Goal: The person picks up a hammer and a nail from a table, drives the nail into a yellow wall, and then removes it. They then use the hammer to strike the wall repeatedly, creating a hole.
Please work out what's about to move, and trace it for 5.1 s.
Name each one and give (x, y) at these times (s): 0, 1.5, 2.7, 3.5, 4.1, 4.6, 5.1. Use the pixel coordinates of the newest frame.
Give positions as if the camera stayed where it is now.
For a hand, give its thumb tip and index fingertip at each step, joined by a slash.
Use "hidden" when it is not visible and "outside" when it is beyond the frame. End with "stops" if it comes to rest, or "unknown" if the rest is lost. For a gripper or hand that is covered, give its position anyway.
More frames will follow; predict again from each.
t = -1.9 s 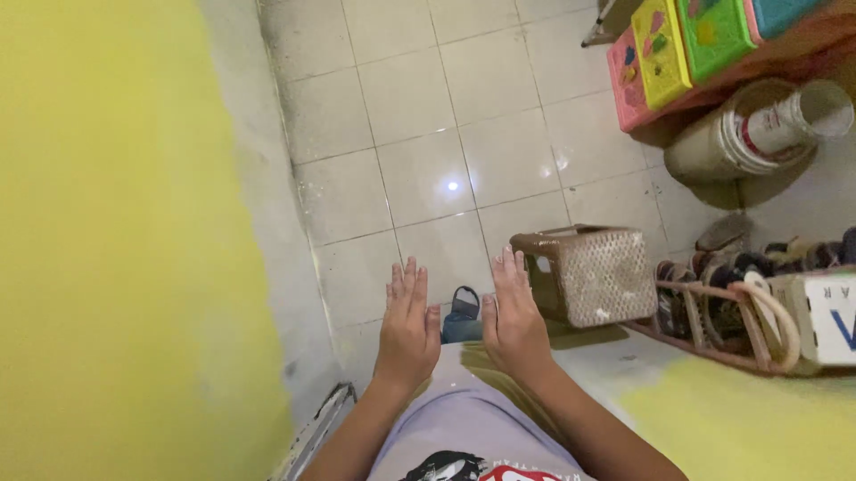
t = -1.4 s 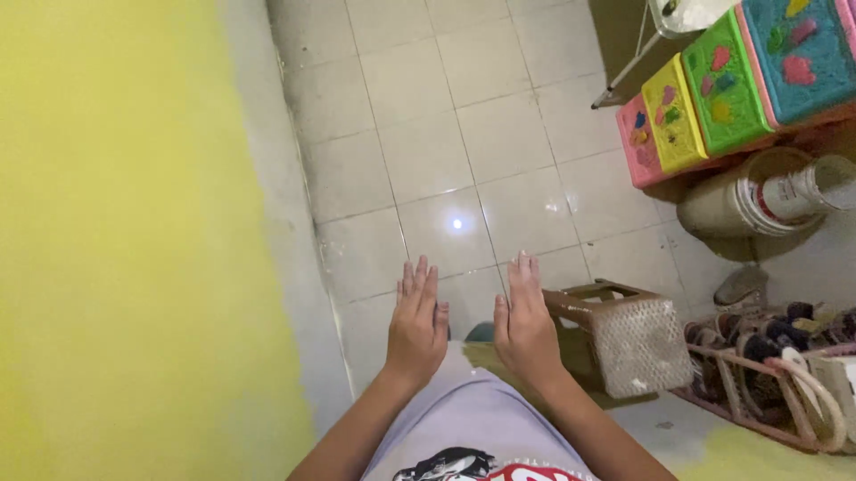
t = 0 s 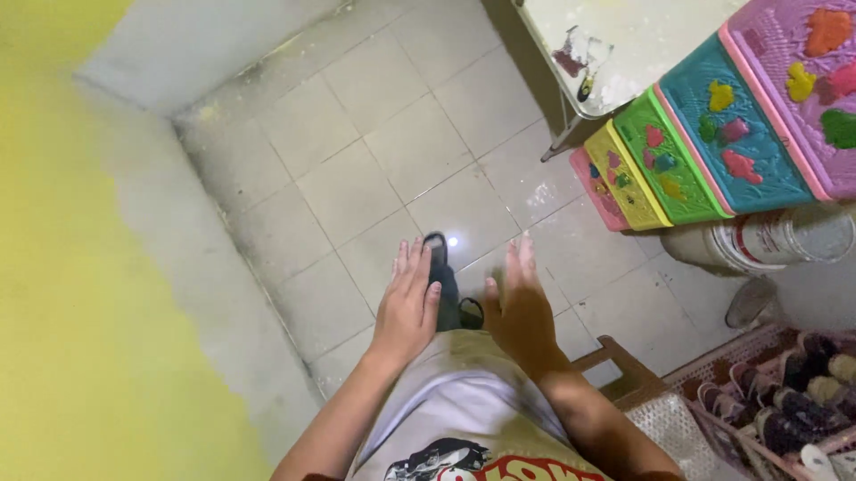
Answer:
left hand: (435, 284)/(426, 246) outside outside outside outside outside outside
right hand: (491, 281)/(513, 245) outside (500, 8)/(512, 3) outside outside outside outside

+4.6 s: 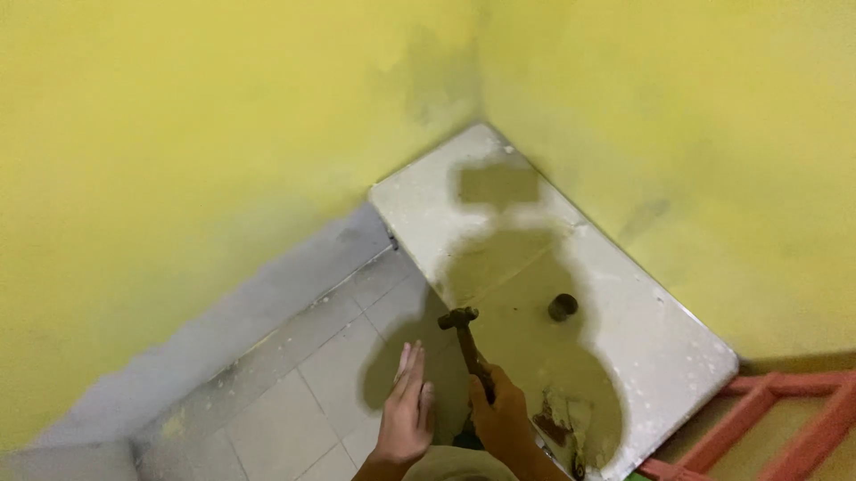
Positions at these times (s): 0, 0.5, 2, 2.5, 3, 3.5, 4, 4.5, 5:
ball-peen hammer: (465, 341) (377, 366) (105, 302) (28, 218) outside outside outside outside outside
left hand: (428, 386)/(421, 348) (352, 417)/(335, 380) (49, 396)/(16, 369) outside outside outside outside outside outside
right hand: (472, 378)/(473, 369) (395, 402)/(396, 392) (147, 338)/(156, 327) (73, 261)/(78, 245) (0, 194)/(2, 181) outside outside outside outside

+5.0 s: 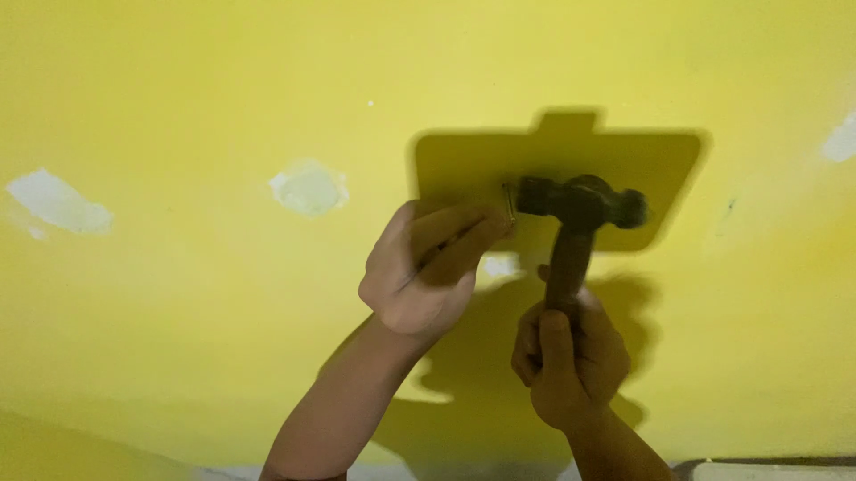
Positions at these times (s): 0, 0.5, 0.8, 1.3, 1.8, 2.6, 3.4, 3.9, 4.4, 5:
ball-peen hammer: (572, 246) (670, 254) (646, 245) (682, 261) (773, 380) (572, 256) (702, 393) (541, 219) (724, 378) (799, 401)
small metal nail: (510, 202) (481, 177) (474, 175) (477, 203) (476, 228) (392, 205) (398, 264) (428, 242) (419, 266) (407, 268)
left hand: (488, 222)/(491, 217) (468, 205)/(479, 201) (455, 215)/(472, 201) (445, 203)/(454, 195) (463, 204)/(465, 210) (435, 186)/(427, 193) (424, 211)/(456, 164) (432, 188)/(464, 152) (444, 197)/(474, 155) (435, 197)/(468, 155)
right hand: (557, 310)/(543, 273) (607, 316)/(601, 276) (597, 312)/(586, 275) (611, 311)/(612, 283) (655, 344)/(626, 336) (542, 307)/(547, 318) (541, 285)/(539, 286) (536, 293)/(541, 320) (636, 328)/(613, 355) (664, 350)/(640, 378)

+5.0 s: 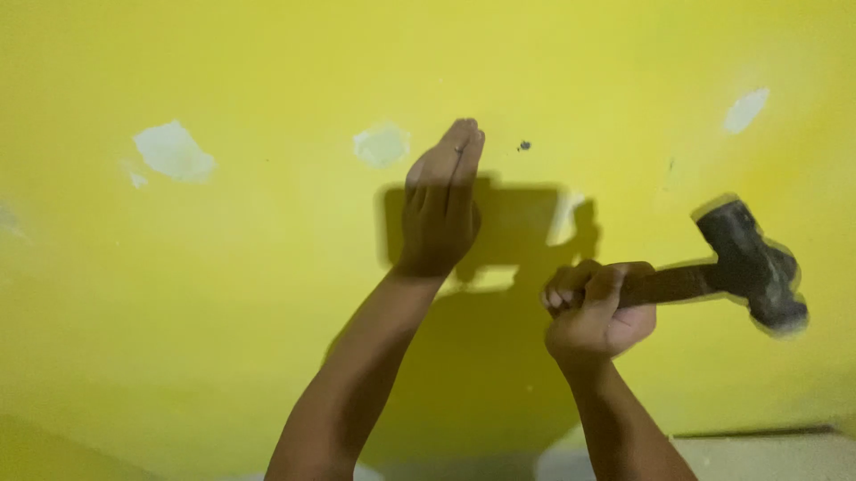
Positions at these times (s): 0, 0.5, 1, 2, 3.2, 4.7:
ball-peen hammer: (698, 281) (557, 199) (625, 234) (557, 189) (621, 225) (692, 291)
right hand: (614, 263)/(601, 288) (530, 245)/(531, 267) (547, 255)/(557, 274) (523, 237)/(533, 262) (551, 254)/(559, 275) (574, 243)/(574, 280)

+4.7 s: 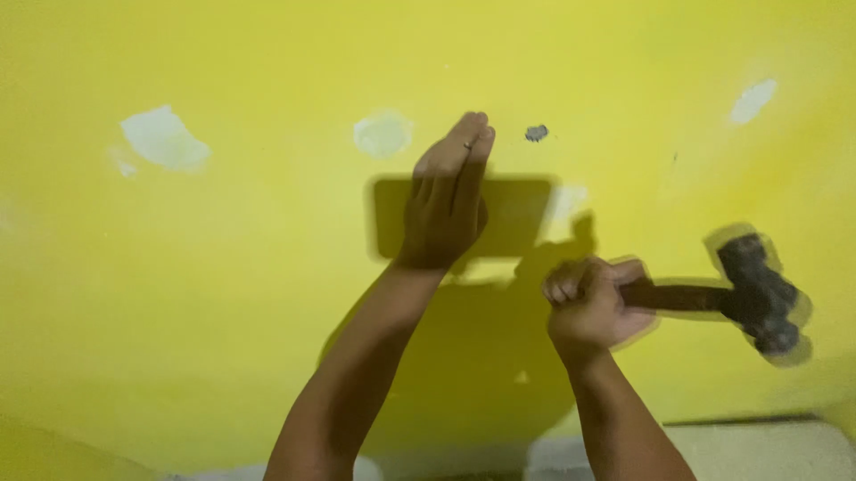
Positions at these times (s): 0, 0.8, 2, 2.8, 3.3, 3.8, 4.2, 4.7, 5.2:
ball-peen hammer: (709, 299) (605, 197) (567, 176) (668, 237) (671, 215) (540, 185) (581, 206) (563, 179) (649, 245)
small metal nail: (467, 146) (452, 140) (458, 133) (466, 127) (454, 128) (456, 103) (452, 109) (465, 95) (455, 101)
left hand: (462, 161)/(487, 126) (446, 157)/(472, 120) (450, 156)/(475, 115) (460, 148)/(481, 110) (452, 147)/(475, 108) (444, 124)/(468, 88) (455, 120)/(467, 86) (460, 120)/(478, 78) (449, 116)/(466, 78)
right hand: (590, 249)/(589, 286) (552, 246)/(555, 272) (540, 226)/(549, 247) (547, 231)/(558, 262) (568, 233)/(579, 264) (518, 236)/(524, 257) (532, 245)/(530, 270) (528, 221)/(533, 248) (565, 225)/(567, 255)

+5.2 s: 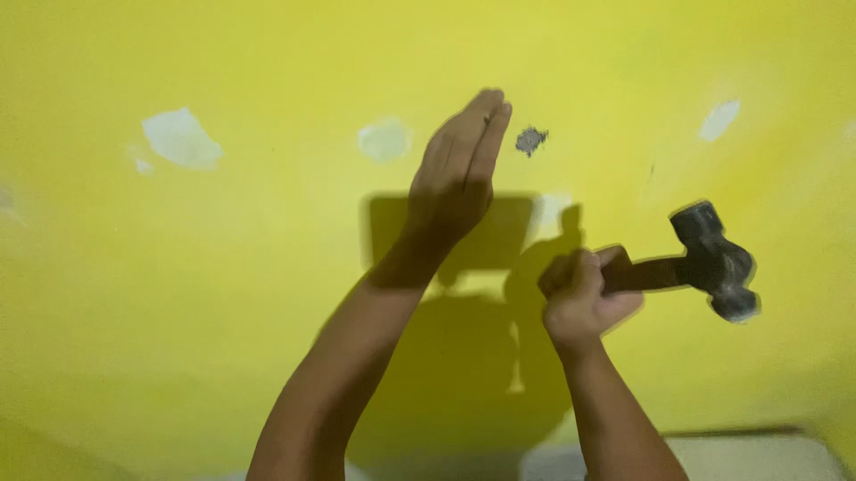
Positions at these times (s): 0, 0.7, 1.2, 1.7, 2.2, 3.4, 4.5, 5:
ball-peen hammer: (671, 271) (547, 188) (675, 275) (566, 193) (623, 191) (574, 168) (664, 228) (594, 181)
small metal nail: (487, 120) (483, 114) (487, 116) (489, 112) (492, 111) (511, 101) (505, 103) (501, 102)
left hand: (479, 135)/(500, 100) (478, 136)/(497, 101) (483, 126)/(501, 94) (483, 137)/(502, 98) (487, 136)/(504, 96) (503, 128)/(520, 89) (501, 121)/(520, 82) (496, 123)/(515, 86)
right hand: (587, 247)/(587, 276) (519, 241)/(529, 264) (588, 255)/(594, 272) (540, 238)/(544, 260) (558, 221)/(557, 238) (542, 220)/(551, 233) (586, 224)/(581, 243) (554, 221)/(555, 244)

